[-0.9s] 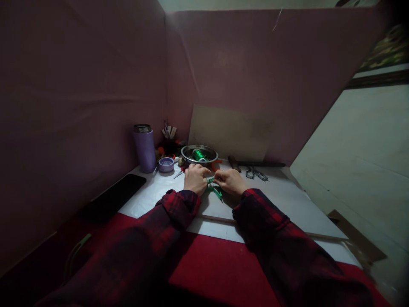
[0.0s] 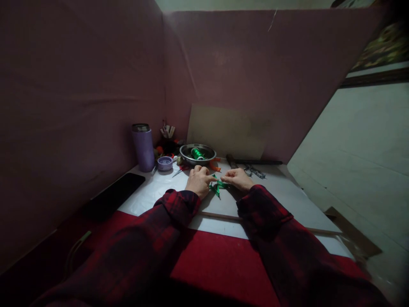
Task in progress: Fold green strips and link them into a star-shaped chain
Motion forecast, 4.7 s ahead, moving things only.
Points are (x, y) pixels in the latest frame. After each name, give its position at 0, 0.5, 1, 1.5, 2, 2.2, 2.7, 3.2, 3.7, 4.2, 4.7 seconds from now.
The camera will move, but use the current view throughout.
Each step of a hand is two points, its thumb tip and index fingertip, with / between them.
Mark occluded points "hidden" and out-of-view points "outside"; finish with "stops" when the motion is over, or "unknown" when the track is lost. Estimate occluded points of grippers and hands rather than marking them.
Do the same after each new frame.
left hand: (211, 180)/(217, 181) (211, 180)/(218, 181) (210, 180)/(217, 181) (212, 172)/(218, 172) (211, 172)/(220, 173) (209, 171)/(215, 173) (204, 173)/(210, 175) (203, 175)/(208, 177) (202, 176)/(210, 176) (202, 175)/(209, 175) (209, 176)/(213, 176)
right hand: (220, 178)/(225, 182) (220, 180)/(223, 182) (221, 181)/(226, 182) (221, 174)/(222, 177) (217, 167)/(216, 169) (214, 167)/(214, 170) (220, 169)/(216, 170) (223, 174)/(216, 175) (224, 176)/(215, 177) (224, 178)/(214, 169) (221, 180)/(212, 170)

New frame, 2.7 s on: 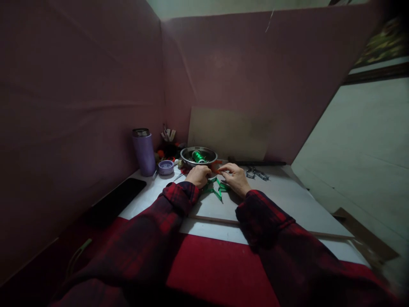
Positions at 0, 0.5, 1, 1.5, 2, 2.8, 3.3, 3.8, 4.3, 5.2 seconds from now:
left hand: (205, 176)/(212, 177) (204, 178)/(210, 180) (204, 179)/(211, 179) (204, 178)/(210, 177) (210, 179)/(215, 179) (220, 172)/(222, 174) (217, 174)/(219, 176) (211, 169)/(212, 168) (217, 170)/(219, 170) (211, 174)/(214, 176)
right hand: (222, 171)/(218, 172) (225, 177)/(217, 178) (226, 178)/(217, 179) (227, 181)/(215, 171) (223, 183)/(214, 172) (221, 177)/(219, 175) stops

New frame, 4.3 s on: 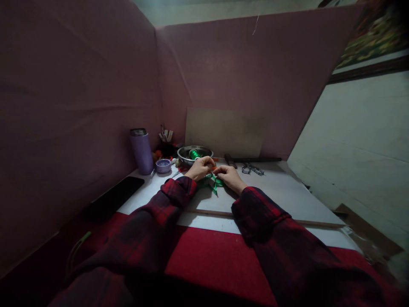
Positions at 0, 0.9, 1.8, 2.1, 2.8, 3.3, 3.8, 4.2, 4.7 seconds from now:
left hand: (212, 167)/(214, 166) (207, 171)/(211, 174) (206, 171)/(212, 174) (206, 171)/(212, 174) (214, 172)/(215, 173) (214, 170)/(211, 172) (206, 172)/(210, 174) (201, 174)/(211, 174) (201, 174)/(212, 173)

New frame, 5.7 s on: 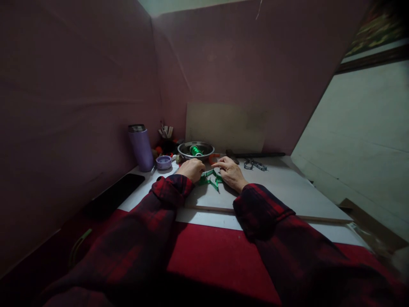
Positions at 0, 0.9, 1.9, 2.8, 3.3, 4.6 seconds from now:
right hand: (222, 169)/(212, 167) (223, 168)/(213, 168) (223, 168)/(214, 168) (217, 173)/(208, 174) (217, 173)/(208, 175) (217, 170)/(212, 165)

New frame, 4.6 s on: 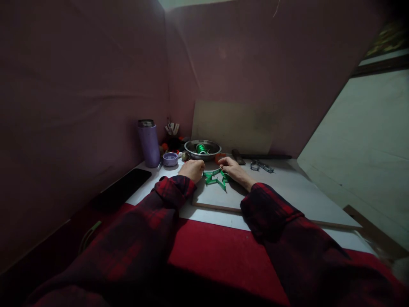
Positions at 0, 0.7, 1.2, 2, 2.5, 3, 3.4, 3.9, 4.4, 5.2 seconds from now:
right hand: (223, 169)/(219, 164) (225, 171)/(220, 164) (229, 168)/(220, 169) (224, 171)/(215, 173) (223, 172)/(214, 174) (222, 171)/(216, 171) (222, 171)/(215, 171) (222, 171)/(215, 171) (224, 169)/(216, 170) (218, 171)/(210, 169)

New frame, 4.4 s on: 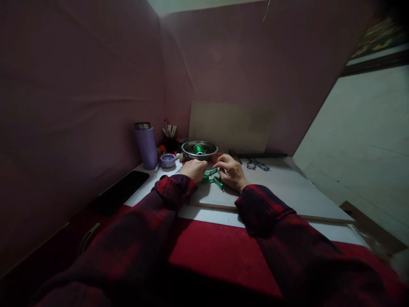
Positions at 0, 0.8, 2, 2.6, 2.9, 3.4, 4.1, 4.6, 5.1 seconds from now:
left hand: (203, 169)/(205, 171) (197, 173)/(201, 173) (196, 174)/(200, 173) (194, 177)/(196, 178) (201, 175)/(198, 179) (207, 175)/(206, 177) (205, 175)/(209, 179) (198, 174)/(207, 173) (196, 174)/(208, 175)
right hand: (221, 169)/(213, 170) (214, 171)/(206, 170) (210, 171)/(202, 173) (214, 168)/(206, 170) (211, 169)/(200, 162) (210, 170)/(207, 170) (210, 170)/(212, 172) (218, 172)/(218, 173) (221, 175)/(219, 176)

